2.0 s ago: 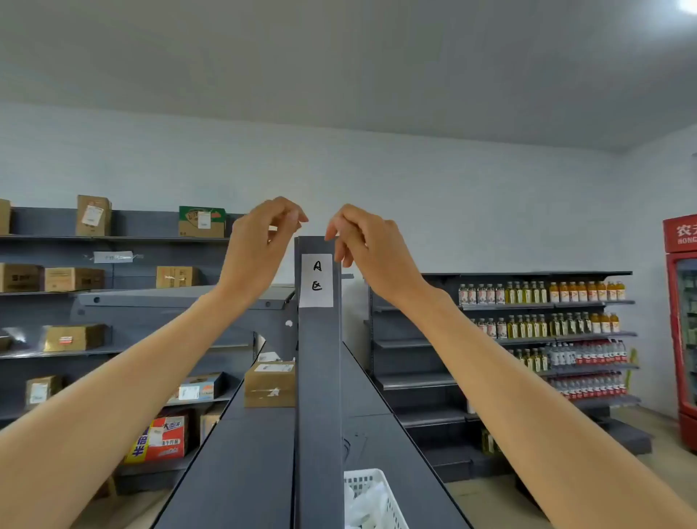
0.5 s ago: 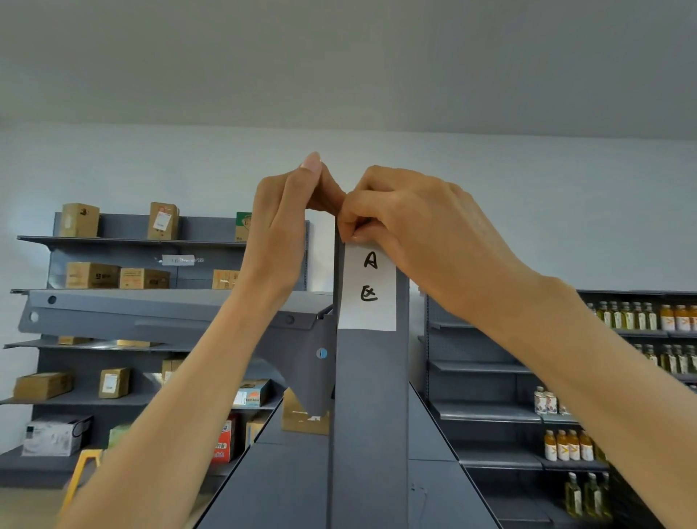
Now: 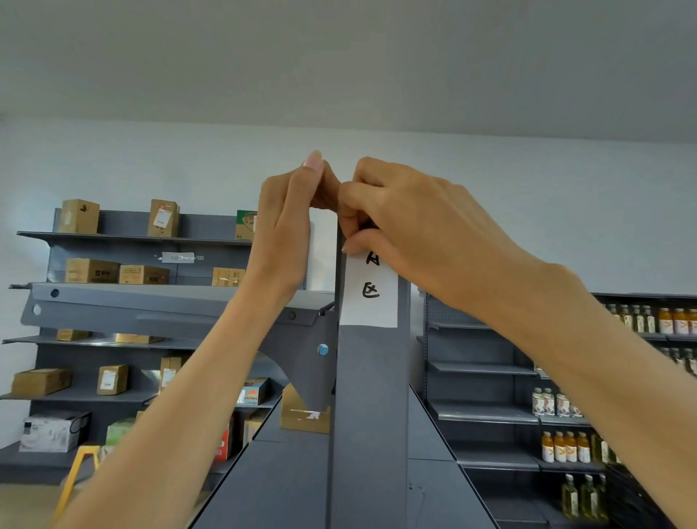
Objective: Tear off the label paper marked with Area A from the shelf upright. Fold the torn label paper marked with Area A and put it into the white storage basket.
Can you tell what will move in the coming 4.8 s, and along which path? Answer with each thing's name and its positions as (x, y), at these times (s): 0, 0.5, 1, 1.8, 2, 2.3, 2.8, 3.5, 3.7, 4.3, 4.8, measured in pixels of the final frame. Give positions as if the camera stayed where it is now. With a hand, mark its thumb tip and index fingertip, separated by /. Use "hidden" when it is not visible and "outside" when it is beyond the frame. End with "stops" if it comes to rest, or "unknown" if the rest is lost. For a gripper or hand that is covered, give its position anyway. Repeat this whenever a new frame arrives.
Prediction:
white paper label marked A: (370, 280) (374, 280) (379, 281) (387, 282) (396, 270) (432, 280) (412, 316) (407, 346) (403, 354) (407, 363) (414, 386)
left hand: (309, 159)/(340, 212) (316, 161)/(350, 213) (318, 158)/(358, 212) (325, 158)/(365, 210) (344, 189)/(369, 208) (409, 260)/(387, 234) (384, 311)/(366, 303) (385, 342)/(394, 296) (379, 344)/(392, 295) (405, 367)/(412, 347) (420, 389)/(405, 362)
right hand: (345, 233)/(351, 220) (342, 229)/(352, 220) (345, 231)/(372, 231) (367, 227)/(379, 224) (385, 213)/(397, 213) (407, 225)/(421, 220) (428, 310)/(428, 269) (421, 352)/(423, 302) (420, 360)/(419, 322) (426, 352)/(422, 335) (419, 342)/(407, 319)

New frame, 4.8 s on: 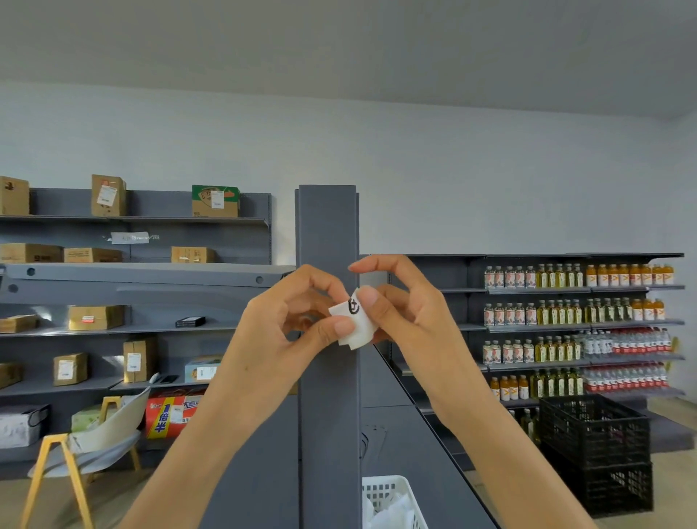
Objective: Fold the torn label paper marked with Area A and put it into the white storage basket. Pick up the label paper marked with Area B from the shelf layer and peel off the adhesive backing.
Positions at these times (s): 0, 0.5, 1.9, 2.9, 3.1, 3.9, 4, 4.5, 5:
white paper label marked A: (354, 320) (335, 314) (427, 361) outside outside outside outside outside outside
left hand: (359, 321)/(347, 303) (335, 309)/(338, 300) (429, 362)/(435, 335) outside outside outside outside outside outside
right hand: (360, 290)/(351, 274) (334, 295)/(343, 267) (434, 355)/(445, 293) outside outside outside outside outside outside

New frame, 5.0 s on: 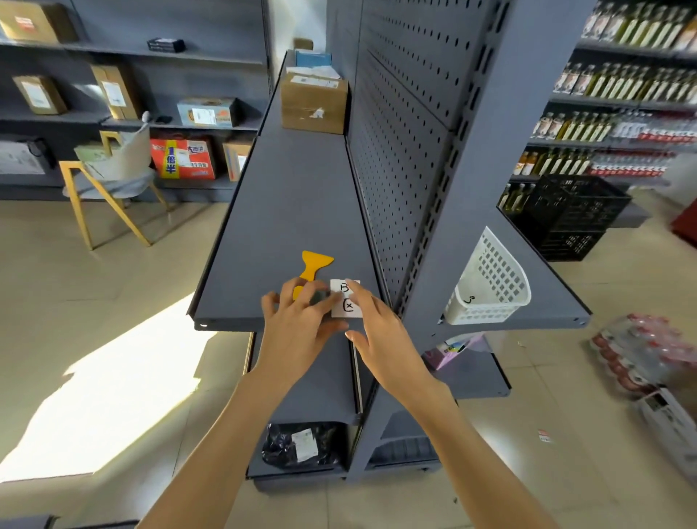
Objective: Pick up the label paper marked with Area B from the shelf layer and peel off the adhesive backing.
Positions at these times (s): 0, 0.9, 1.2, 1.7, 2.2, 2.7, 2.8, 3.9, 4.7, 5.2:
white paper label marked B: (345, 298) (328, 285) (321, 277) (302, 272) (293, 275) (298, 261) (299, 264) (316, 300) (328, 311) (331, 311)
left hand: (339, 326)/(335, 300) (304, 284)/(318, 272) (298, 276)/(303, 249) (321, 257)/(314, 227) (305, 256)/(307, 227) (307, 257)/(306, 258) (308, 257)/(306, 259) (310, 281)/(309, 280) (308, 296)/(316, 298) (318, 297)/(319, 298)
right hand: (345, 331)/(351, 279) (349, 280)/(353, 246) (349, 254)/(341, 259) (326, 250)/(333, 256) (327, 257)/(324, 265) (325, 253)/(318, 263) (326, 252)/(319, 261) (323, 268)/(327, 280) (333, 286)/(331, 293) (335, 288)/(335, 298)

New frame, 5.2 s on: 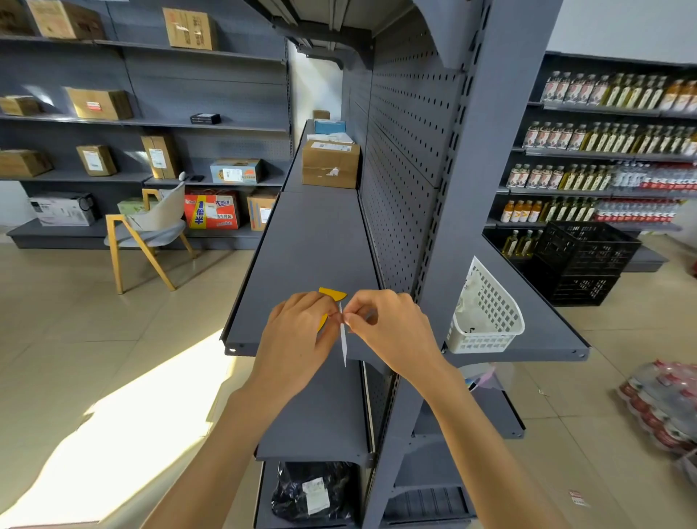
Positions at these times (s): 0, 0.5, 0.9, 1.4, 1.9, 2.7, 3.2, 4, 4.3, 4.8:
white paper label marked B: (343, 334) (340, 338) (345, 333) (342, 316) (386, 324) (493, 286) (533, 265) (524, 248) (521, 243) (512, 236)
translucent label backing sheet: hidden hidden hidden (344, 336) (398, 330) (510, 265) (509, 273) (488, 296) (482, 291) (490, 266)
left hand: (333, 321)/(334, 322) (332, 319)/(335, 325) (328, 325)/(327, 329) (331, 302)/(336, 312) (394, 300)/(385, 324) (477, 268)/(479, 285) (520, 247)/(517, 260) (496, 232)/(496, 244) (494, 224)/(488, 236) (483, 213)/(483, 223)
right hand: (347, 312)/(347, 321) (346, 312)/(345, 320) (342, 315)/(341, 324) (358, 315)/(355, 322) (397, 306)/(394, 314) (488, 296)/(489, 302) (508, 292)/(505, 297) (488, 265)/(484, 286) (485, 259)/(484, 278) (517, 217)/(528, 192)

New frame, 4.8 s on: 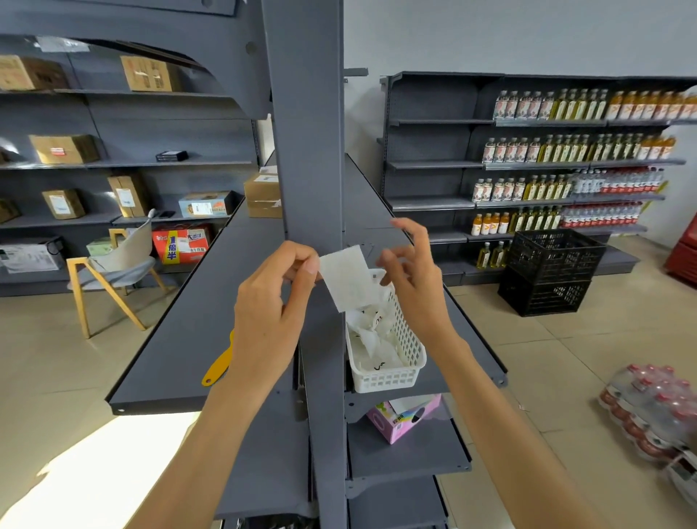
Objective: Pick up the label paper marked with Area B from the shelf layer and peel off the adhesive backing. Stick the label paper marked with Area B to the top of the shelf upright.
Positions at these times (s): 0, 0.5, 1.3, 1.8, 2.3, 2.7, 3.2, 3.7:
white paper label marked B: (347, 279) (328, 216) (281, 72) outside outside outside outside outside
left hand: (310, 259)/(319, 267) (302, 174)/(316, 180) (235, 28)/(235, 41) outside outside outside outside outside
right hand: (385, 251)/(392, 227) (332, 174)/(313, 167) (311, 48)/(304, 6) outside outside outside outside outside

